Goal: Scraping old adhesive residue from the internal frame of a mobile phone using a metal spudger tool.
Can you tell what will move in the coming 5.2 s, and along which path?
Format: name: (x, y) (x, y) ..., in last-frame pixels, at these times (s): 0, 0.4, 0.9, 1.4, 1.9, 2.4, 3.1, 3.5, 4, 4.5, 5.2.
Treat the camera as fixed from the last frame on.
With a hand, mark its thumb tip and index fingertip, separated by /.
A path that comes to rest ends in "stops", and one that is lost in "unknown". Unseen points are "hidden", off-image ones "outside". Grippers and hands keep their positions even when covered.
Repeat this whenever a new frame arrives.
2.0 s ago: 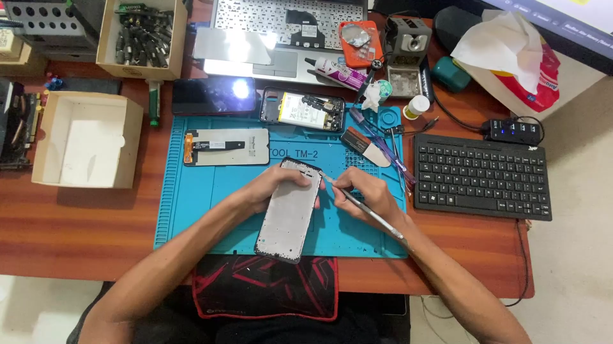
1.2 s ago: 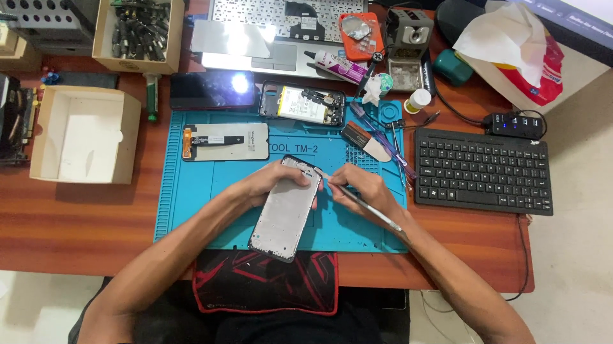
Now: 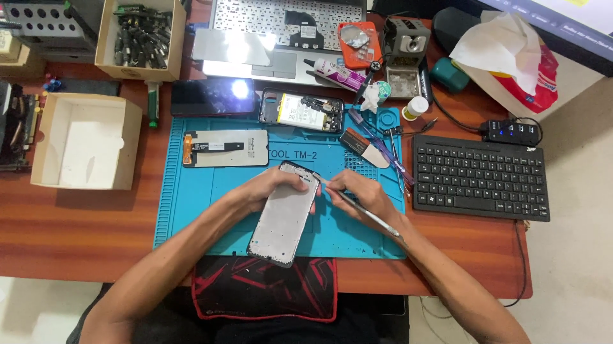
grey phone frame with black rim: (284, 213) (286, 212) (285, 211) (286, 216) (285, 214) (303, 215) (304, 205) (304, 206) (298, 199) (294, 194) (288, 191)
metal spudger tool: (359, 207) (365, 208) (362, 209) (355, 208) (358, 196) (354, 200) (361, 201) (367, 194) (376, 191) (366, 198) (360, 198)
left hand: (310, 194)/(311, 188) (314, 190)/(314, 186) (314, 187)/(313, 186) (313, 197)/(312, 192) (317, 190)/(317, 190) (336, 202)/(331, 189) (325, 185)/(326, 182) (330, 189)/(331, 183) (308, 180)/(328, 184) (306, 172)/(318, 165) (308, 166)/(318, 165)
right hand: (327, 193)/(330, 192) (330, 191)/(334, 189) (330, 191)/(334, 188) (322, 191)/(323, 190) (331, 175)/(327, 172) (329, 176)/(330, 174) (339, 169)/(339, 169) (342, 167)/(345, 172) (354, 162)/(357, 175) (346, 181)/(342, 173) (335, 177)/(336, 175)

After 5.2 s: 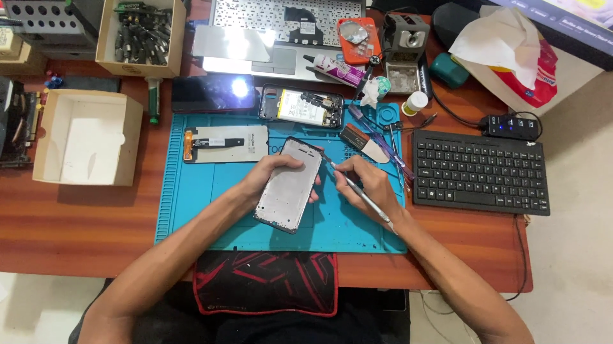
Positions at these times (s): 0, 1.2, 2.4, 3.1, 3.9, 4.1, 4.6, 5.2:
grey phone frame with black rim: (288, 185) (289, 189) (288, 189) (286, 188) (290, 193) (288, 188) (287, 189) (299, 199)
left hand: (308, 160)/(318, 160) (307, 166)/(318, 168) (305, 169)/(319, 168) (306, 166)/(320, 170) (308, 177)/(318, 172) (304, 171)/(316, 168) (304, 173)/(317, 168) (326, 181)/(321, 172)
right hand: (335, 171)/(336, 170) (339, 173)/(340, 173) (339, 173)/(341, 174) (336, 178)/(336, 176) (334, 176)/(337, 176) (338, 182)/(343, 182) (338, 177)/(341, 176) (333, 164)/(336, 166)

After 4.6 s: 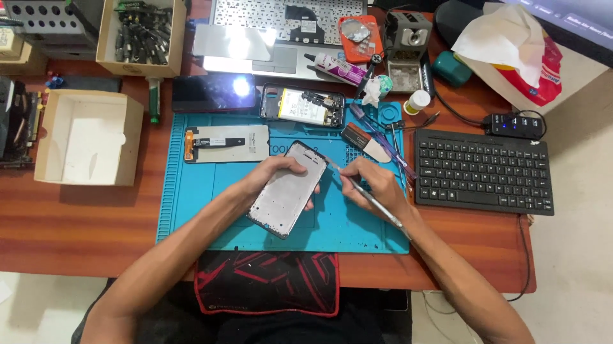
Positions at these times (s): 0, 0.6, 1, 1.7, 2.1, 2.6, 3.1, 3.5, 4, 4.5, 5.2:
grey phone frame with black rim: (288, 189) (300, 199) (300, 198) (297, 198) (293, 192) (294, 189) (292, 189) (292, 188) (293, 193) (295, 194) (274, 163)
metal spudger tool: (367, 195) (354, 186) (349, 186) (361, 197) (375, 187) (364, 194) (367, 195) (363, 191) (364, 191) (364, 189) (307, 100)
left hand: (305, 172)/(318, 167) (327, 181)/(323, 172) (328, 182)/(321, 170) (315, 178)/(324, 171) (309, 169)/(326, 173) (307, 166)/(325, 169) (306, 164)/(322, 170) (306, 164)/(324, 171) (311, 172)/(325, 177) (313, 175)/(324, 173) (276, 137)/(293, 141)
right hand: (340, 177)/(342, 175) (334, 163)/(338, 165) (335, 165)/(340, 164) (345, 162)/(345, 166) (350, 154)/(353, 167) (344, 176)/(341, 172) (345, 175)/(345, 174) (342, 178)/(344, 175) (342, 176)/(345, 176) (341, 174)/(343, 175) (291, 97)/(301, 96)

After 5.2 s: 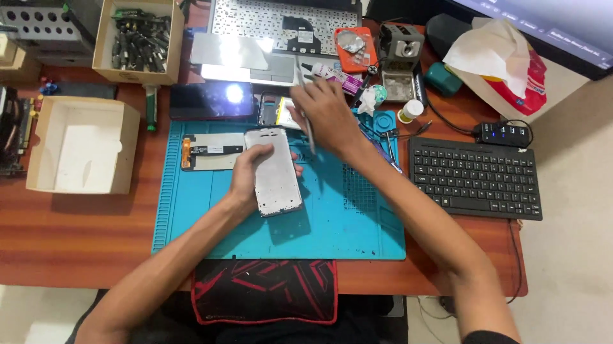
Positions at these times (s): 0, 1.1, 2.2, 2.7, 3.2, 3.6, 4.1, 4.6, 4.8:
grey phone frame with black rim: (274, 172) (272, 167) (294, 198) (290, 193) stops
metal spudger tool: (306, 110) (287, 91) (374, 182) (351, 205) (353, 207) (353, 211) (356, 208) (346, 202) (351, 204)
left hand: (275, 146)/(292, 149) (270, 142)/(290, 149) (314, 185)/(311, 147) (320, 193)/(300, 154) stops
right hand: (290, 107)/(299, 105) (270, 79)/(281, 69) (356, 163)/(348, 155) (335, 192)/(334, 188) (336, 193)/(336, 192) (333, 191)/(335, 193) (337, 192)/(341, 194) (326, 183)/(330, 188) (331, 186)/(339, 191)

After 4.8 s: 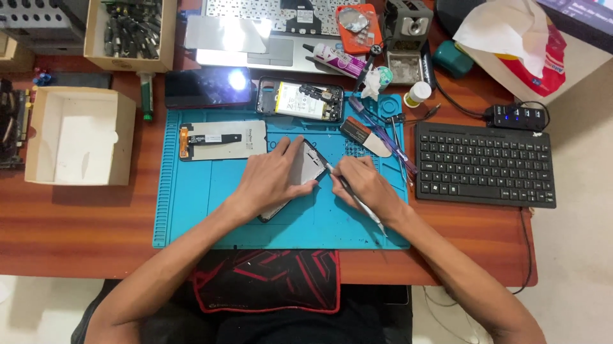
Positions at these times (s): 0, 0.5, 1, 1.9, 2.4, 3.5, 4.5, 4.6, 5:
metal spudger tool: (352, 195) (347, 191) (356, 195) (363, 196) (359, 196) (364, 199) stops

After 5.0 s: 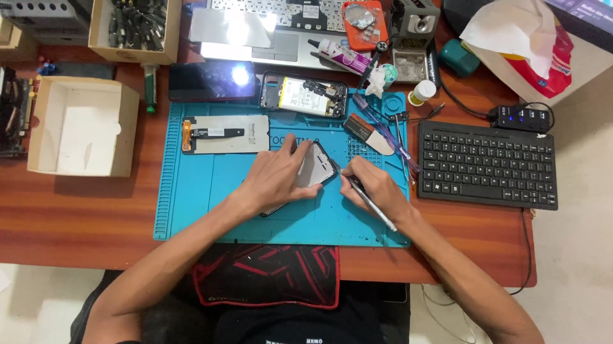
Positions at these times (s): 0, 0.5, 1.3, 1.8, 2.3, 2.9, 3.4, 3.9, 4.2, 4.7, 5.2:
metal spudger tool: (365, 197) (361, 197) (357, 188) (362, 189) (363, 192) (364, 189) (366, 200) (357, 196) (360, 196) (353, 188) (362, 194)
right hand: (339, 176)/(345, 178) (339, 175)/(343, 179) (333, 167)/(337, 171) (334, 170)/(340, 172) (338, 169)/(343, 173) (338, 169)/(342, 172) (338, 178)/(340, 176) (332, 171)/(336, 174) (333, 172)/(340, 176) (328, 165)/(335, 168) (335, 170)/(340, 172)

